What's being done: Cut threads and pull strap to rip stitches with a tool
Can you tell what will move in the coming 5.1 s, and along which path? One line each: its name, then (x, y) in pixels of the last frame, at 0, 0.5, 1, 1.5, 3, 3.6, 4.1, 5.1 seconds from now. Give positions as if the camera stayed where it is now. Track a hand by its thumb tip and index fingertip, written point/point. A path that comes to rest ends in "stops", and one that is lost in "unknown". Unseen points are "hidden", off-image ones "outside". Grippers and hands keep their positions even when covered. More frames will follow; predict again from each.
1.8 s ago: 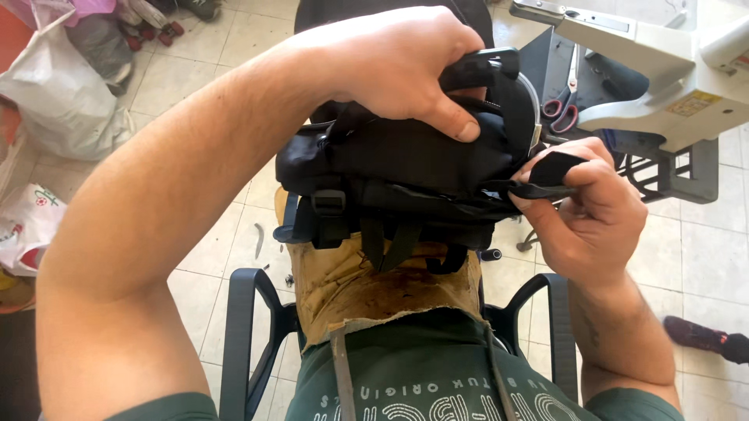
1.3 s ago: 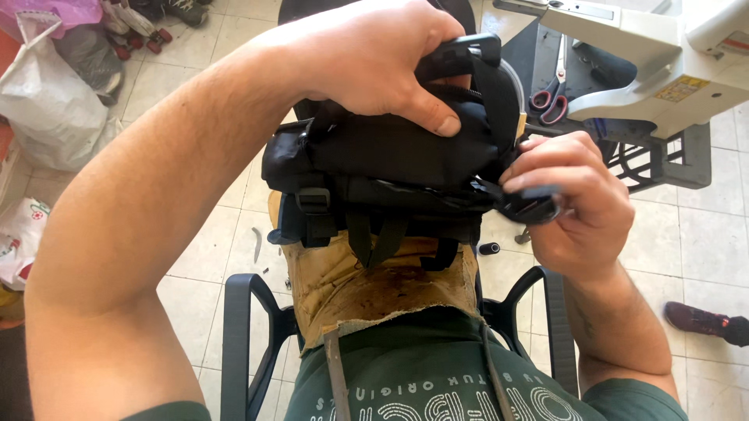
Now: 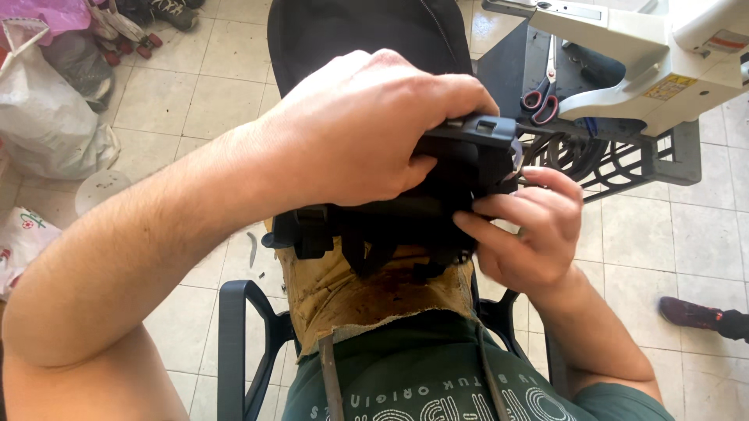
black backpack: (374, 129) (383, 120) (398, 123) (389, 125) (396, 139) (415, 138) (408, 157) (398, 165)
left hand: (421, 155)/(479, 119) (422, 175)/(472, 140) (350, 215)/(353, 156) (350, 183)/(355, 155) (343, 191)/(368, 165) (361, 314)/(453, 162) (398, 134)/(395, 152) (409, 140)/(411, 154)
right hand: (491, 216)/(458, 213) (477, 216)/(468, 153) (497, 172)/(509, 149) (484, 201)/(492, 144) (472, 227)/(468, 232) (482, 227)/(461, 231) (479, 245)/(464, 249) (481, 236)/(471, 250)

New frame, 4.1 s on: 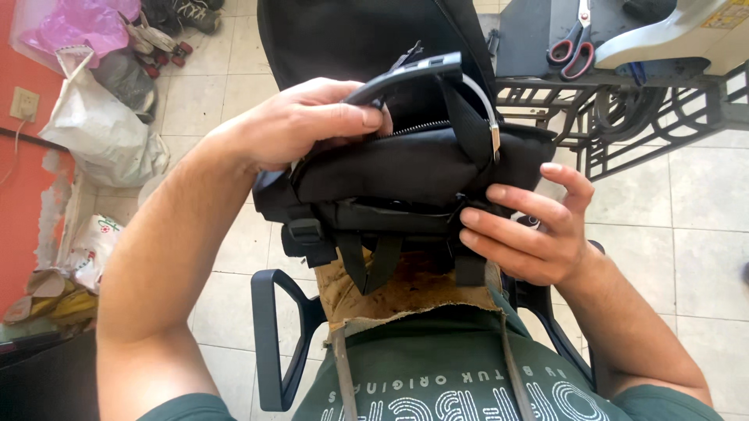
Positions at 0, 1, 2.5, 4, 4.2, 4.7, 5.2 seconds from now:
black backpack: (392, 140) (383, 150) (393, 175) (398, 165) (395, 166) stops
left hand: (378, 116)/(380, 136) (380, 124)/(393, 137) (469, 204)/(446, 67) (443, 210)/(439, 190) (442, 206)/(445, 185) (444, 198)/(449, 179) (440, 194)/(440, 171)
right hand: (480, 228)/(464, 234) (485, 218)/(473, 233) (492, 266)/(491, 263) (497, 292)/(510, 270) (497, 262)/(521, 265) (501, 263)/(529, 267) (496, 254)/(502, 239)

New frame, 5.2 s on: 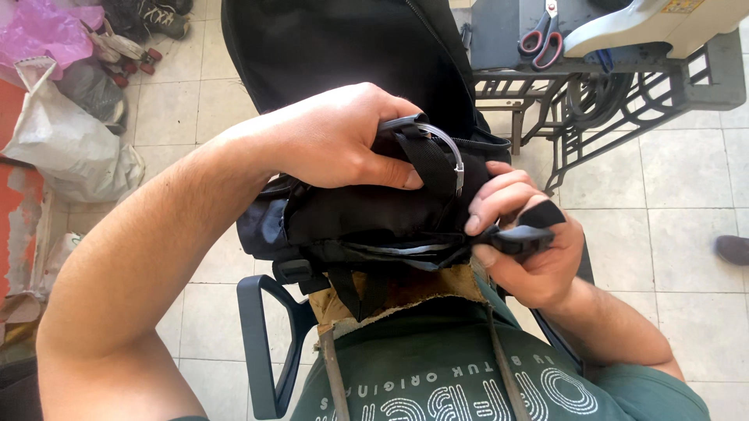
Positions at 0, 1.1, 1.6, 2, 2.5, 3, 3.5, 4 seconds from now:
black backpack: (369, 164) (359, 157) (359, 152) (355, 155) (354, 156) (346, 157) (352, 152) (353, 156)
left hand: (419, 187)/(418, 164) (413, 177)/(410, 159) (410, 177)/(411, 160) (412, 176)/(412, 160) (414, 178)/(414, 161) (407, 176)/(404, 162) (422, 215)/(429, 151) (421, 176)/(408, 166)
right hand: (477, 242)/(482, 228) (494, 225)/(483, 201) (499, 190)/(518, 201) (514, 180)/(486, 156) (490, 186)/(480, 141) (471, 207)/(447, 176) (433, 185)/(452, 191) (447, 173)/(435, 175)

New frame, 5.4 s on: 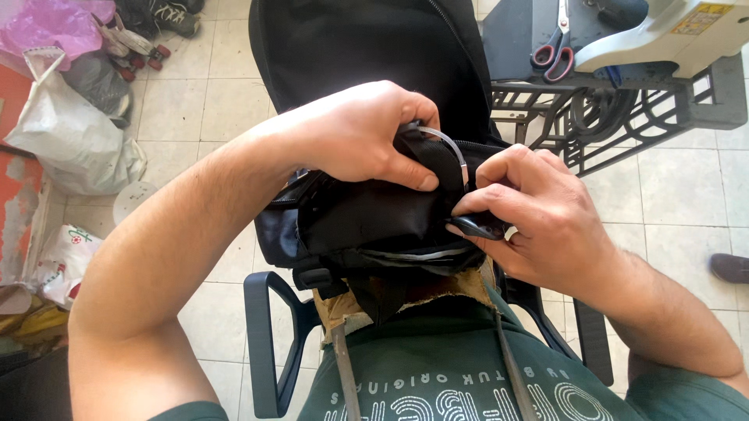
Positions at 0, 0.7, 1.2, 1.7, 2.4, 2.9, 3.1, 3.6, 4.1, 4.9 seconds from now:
black backpack: (380, 164) (372, 156) (378, 141) (372, 153) (374, 159) (398, 144) (407, 143) (399, 146) (401, 146) (384, 179)
left hand: (428, 188)/(423, 158) (420, 204)/(437, 155) (349, 250)/(326, 109) (306, 208)/(313, 164) (437, 216)/(420, 214) (434, 252)/(405, 228) (462, 266)/(423, 250) (425, 188)/(425, 168) (428, 216)/(435, 209) (428, 249)/(442, 250)
right hand: (455, 224)/(457, 211) (474, 187)/(465, 138) (487, 158)/(486, 149) (502, 156)/(504, 132) (486, 181)/(501, 176) (466, 201)/(484, 191) (474, 198)/(481, 187) (441, 145)/(452, 103) (447, 147)/(448, 116) (479, 276)/(472, 271)

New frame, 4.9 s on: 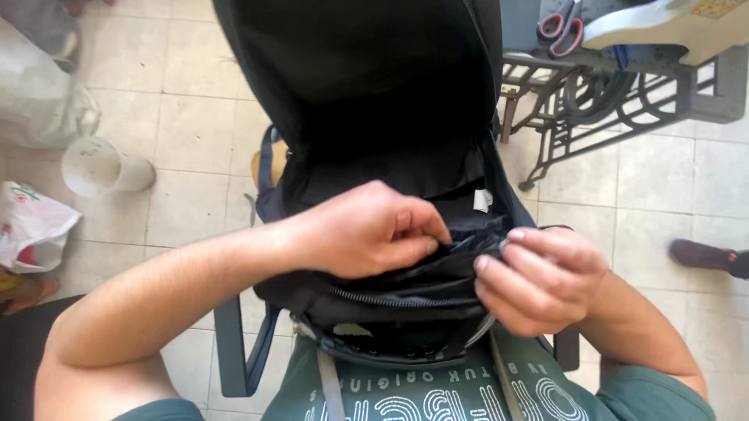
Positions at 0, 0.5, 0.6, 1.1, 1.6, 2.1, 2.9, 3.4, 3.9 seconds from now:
black backpack: (386, 164) (387, 173) (387, 174) (378, 178) (381, 183) (385, 178) (387, 179) (392, 177) (387, 181)
left hand: (431, 246)/(445, 247) (423, 249)/(429, 248) (421, 248)/(430, 248) (406, 254)/(416, 256) (420, 265)/(411, 266) (421, 262)/(413, 259) (423, 259)/(405, 277) (421, 257)/(408, 272) (411, 253)/(398, 275)
right hand: (486, 279)/(479, 274) (470, 284)/(456, 282) (470, 287)/(454, 284) (446, 292)/(436, 283) (448, 297)/(437, 282) (464, 288)/(458, 288) (477, 247)/(468, 249) (467, 254)/(469, 255) (451, 267)/(452, 257)

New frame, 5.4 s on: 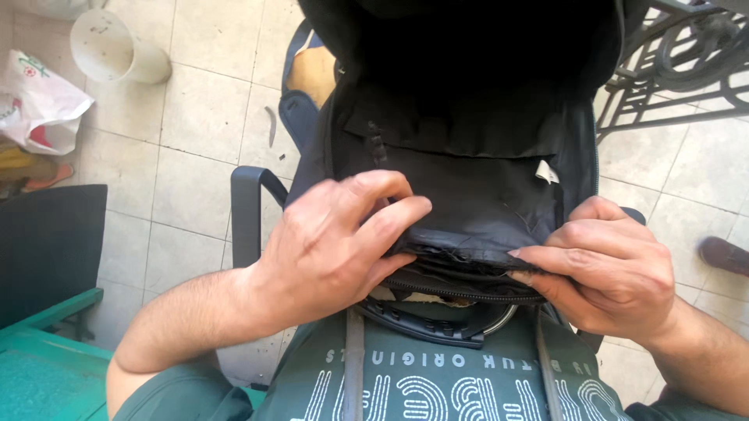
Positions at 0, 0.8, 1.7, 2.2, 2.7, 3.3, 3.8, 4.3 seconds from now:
black backpack: (456, 146) (454, 146) (464, 143) (471, 141) (470, 140) (475, 140) (476, 141) (472, 146)
left hand: (412, 239)/(419, 197) (389, 225)/(390, 213) (399, 244)/(364, 221) (394, 233)/(394, 220) (398, 246)/(384, 239) (442, 248)/(426, 227) (432, 220)/(413, 211) (415, 198)/(409, 217)
right hand: (516, 270)/(519, 253) (522, 256)/(531, 243) (523, 252)/(530, 238) (528, 250)/(535, 236) (526, 253)/(533, 238) (522, 250)/(527, 235) (522, 255)/(527, 239) (519, 263)/(522, 245)

